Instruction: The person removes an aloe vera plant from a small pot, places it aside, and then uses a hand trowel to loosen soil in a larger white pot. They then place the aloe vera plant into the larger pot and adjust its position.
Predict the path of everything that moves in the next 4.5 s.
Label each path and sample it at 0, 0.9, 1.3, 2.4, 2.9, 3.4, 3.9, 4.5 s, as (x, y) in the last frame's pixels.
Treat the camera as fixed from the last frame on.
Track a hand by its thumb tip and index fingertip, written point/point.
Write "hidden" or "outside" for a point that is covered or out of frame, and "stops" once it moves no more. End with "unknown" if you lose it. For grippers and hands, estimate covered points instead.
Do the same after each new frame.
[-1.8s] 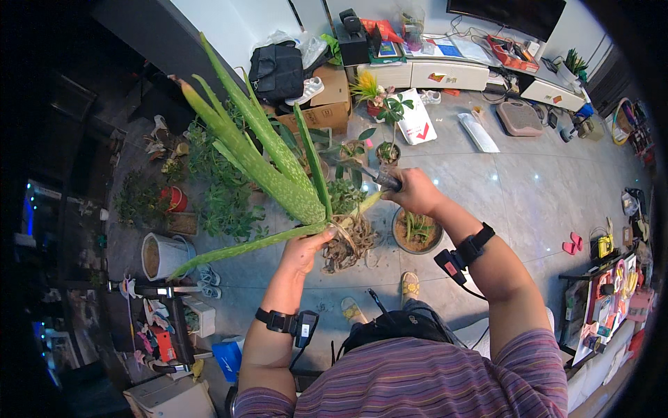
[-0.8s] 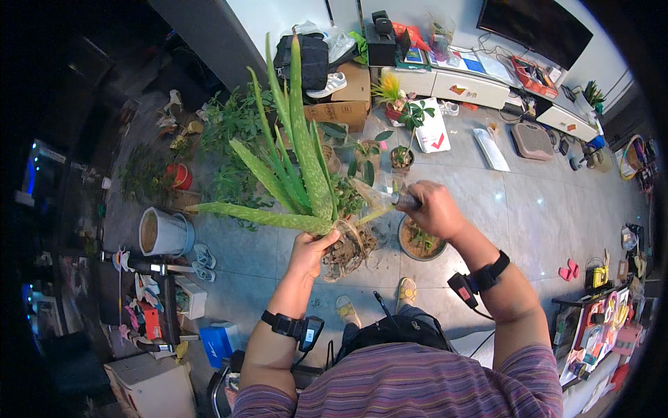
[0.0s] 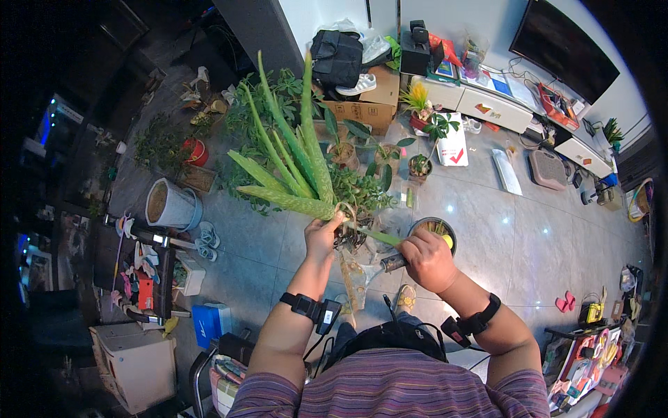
aloe vera plant with roots: (311, 186) (287, 202) (270, 226) (201, 259) (149, 281) (130, 269) (121, 235) (137, 236)
yellow-handled hand trowel: (395, 262) (452, 236) (453, 201) (384, 243) (238, 208) (182, 181) (168, 172) (173, 200)
single limp aloe leaf: (385, 238) (434, 247) (418, 193) hidden hidden hidden hidden hidden
left hand: (340, 213)/(338, 211) (313, 238)/(312, 235) (301, 259)/(301, 255) (222, 277)/(222, 274) (170, 283)/(169, 283) (146, 267)/(145, 267) (132, 232)/(131, 233) (145, 225)/(146, 226)
right hand: (408, 258)/(407, 253) (437, 245)/(437, 244) (439, 205)/(438, 212) (385, 260)/(387, 253) (242, 221)/(246, 214) (183, 187)/(188, 183) (168, 174)/(174, 171) (172, 201)/(176, 201)

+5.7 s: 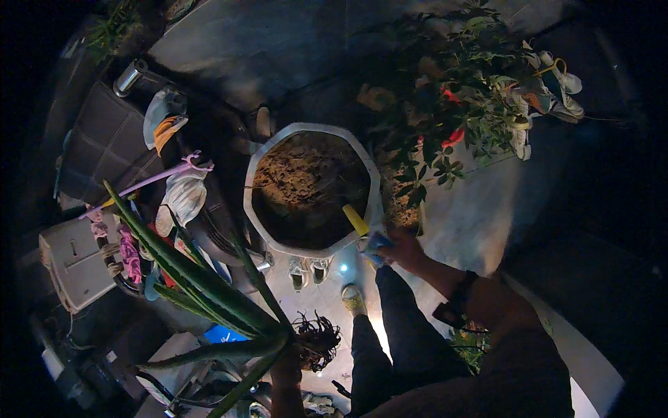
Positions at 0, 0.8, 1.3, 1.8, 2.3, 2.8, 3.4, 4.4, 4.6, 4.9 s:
aloe vera plant with roots: (250, 316) (253, 309) (262, 335) (276, 349) (302, 346) (377, 349) (366, 337) (386, 298) (393, 302) (384, 303)
yellow-handled hand trowel: (348, 211) (345, 200) (347, 207) (343, 205) (324, 188) (333, 192) (325, 151) (323, 151) (321, 156) (320, 172)
small blue packet: (377, 247) (389, 216) stops
left hand: (296, 347)/(298, 336) (303, 350)/(305, 342) (310, 362)/(306, 352) (317, 364)/(317, 357) (344, 356)/(343, 348) (426, 333)/(422, 327) (410, 324)/(404, 317) (423, 268)/(418, 265) (432, 270)/(425, 268) (424, 276)/(417, 273)
right hand: (376, 250)/(378, 241) (351, 220)/(353, 207) (359, 217)/(354, 208) (353, 215)/(351, 211) (334, 197)/(338, 194) (341, 192)/(350, 182) (334, 148)/(329, 140) (334, 142)/(326, 143) (336, 146)/(329, 144) (337, 155)/(321, 161)

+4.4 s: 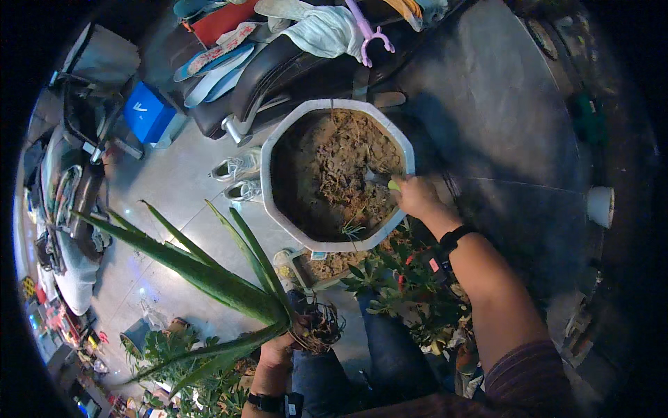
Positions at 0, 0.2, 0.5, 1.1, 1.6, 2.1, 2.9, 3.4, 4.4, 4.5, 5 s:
aloe vera plant with roots: (250, 301) (250, 312) (245, 302) (217, 287) (208, 301) (236, 299) (238, 303) (234, 305) (204, 298) (195, 296) (174, 295)
yellow-handled hand trowel: (384, 181) (378, 180) (365, 186) (347, 175) (354, 182) (372, 188) (354, 184) (355, 170) (335, 182) (323, 206) (320, 203)
left hand: (300, 331)/(298, 321) (302, 341)/(299, 330) (293, 335)/(289, 324) (254, 319)/(255, 311) (251, 330)/(250, 320) (279, 332)/(277, 322) (284, 333)/(281, 325) (276, 338)/(276, 330) (243, 328)/(242, 318) (231, 325)/(232, 316) (209, 323)/(207, 312)
right hand: (397, 193)/(393, 183) (392, 194)/(392, 186) (388, 202)/(376, 184) (356, 186)/(360, 185) (369, 197)/(361, 178) (381, 193)/(382, 189) (370, 198)/(360, 185) (371, 177)/(370, 169) (347, 192)/(349, 181) (331, 209)/(333, 199) (312, 214)/(320, 206)

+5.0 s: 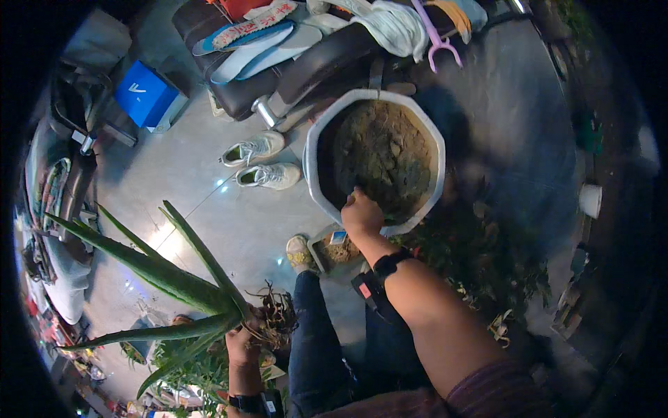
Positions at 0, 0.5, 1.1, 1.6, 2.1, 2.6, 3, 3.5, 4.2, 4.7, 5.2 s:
aloe vera plant with roots: (209, 297) (231, 316) (218, 307) (205, 299) (231, 315) (218, 310) (212, 309) (248, 318) (264, 316) stops
yellow-handled hand trowel: (356, 189) (379, 176) (356, 216) (360, 210) (378, 197) (352, 183) (358, 182) (418, 171) (396, 172) (402, 175) (420, 171)
left hand: (255, 322)/(249, 311) (281, 343)/(276, 335) (267, 334)/(262, 324) (255, 324)/(249, 312) (284, 340)/(276, 326) (268, 337)/(262, 326) (263, 338)/(257, 324) (296, 344)/(291, 332) (312, 338)/(306, 326) stops
right hand: (350, 200)/(355, 192) (389, 178)/(385, 183) (365, 225)/(366, 222) (362, 227)/(363, 216) (385, 207)/(381, 210) (353, 198)/(355, 190) (355, 188)/(357, 182) (429, 179)/(426, 169) (409, 180)/(407, 173) (409, 187)/(410, 187) (428, 181)/(426, 178)

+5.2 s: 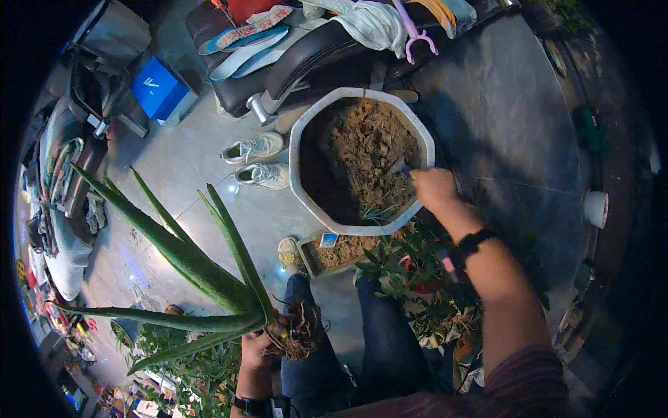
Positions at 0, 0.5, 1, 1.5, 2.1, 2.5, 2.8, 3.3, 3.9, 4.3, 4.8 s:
aloe vera plant with roots: (232, 295) (237, 287) (237, 285) (255, 279) (242, 273) (232, 278) (235, 276) (233, 283) (242, 287) (238, 289) (238, 281)
yellow-handled hand trowel: (408, 171) (413, 162) (409, 167) (401, 175) (400, 144) (413, 151) (411, 152) (417, 163) (414, 172) (415, 174) (410, 192)
left hand: (278, 330)/(274, 317) (282, 325)/(280, 313) (290, 319)/(288, 316) (300, 317)/(297, 309) (288, 314)/(284, 301) (278, 314)/(276, 300) (277, 316)/(276, 302) (278, 320)/(276, 307) (285, 322)/(282, 310) (281, 326)/(279, 312) (281, 320)/(279, 308)
right hand: (416, 182)/(415, 180) (423, 174)/(423, 170) (420, 177)/(420, 174) (412, 188)/(412, 183) (404, 150)/(407, 151) (416, 157)/(420, 157) (413, 154)/(421, 154) (419, 160)/(426, 166) (419, 174)/(421, 179) (418, 183)/(421, 176) (410, 196)/(415, 201)

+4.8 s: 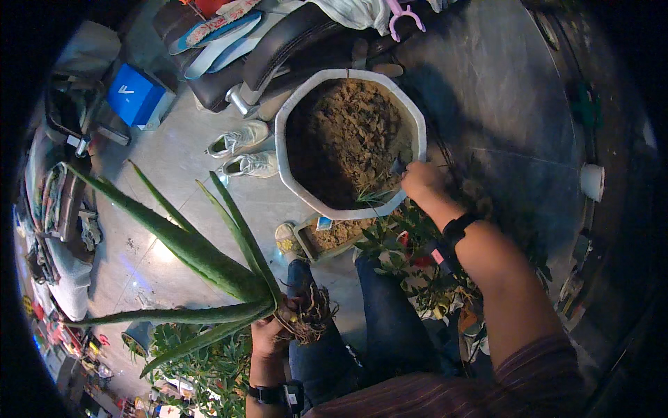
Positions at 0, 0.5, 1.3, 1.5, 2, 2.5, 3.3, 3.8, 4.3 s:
aloe vera plant with roots: (240, 282) (237, 300) (235, 297) (234, 296) (242, 288) (241, 283) (240, 279) (247, 276) (241, 279)
yellow-handled hand trowel: (403, 170) (404, 171) (377, 142) (384, 151) (381, 132) (364, 142) (359, 132) stops
right hand: (403, 175)/(409, 178) (410, 173)/(412, 172) (381, 144)/(383, 144) (388, 156)/(390, 150) (395, 146)/(394, 134) (379, 147)/(378, 141) (375, 142)/(374, 138) (372, 133)/(371, 126) (367, 133)/(366, 129)

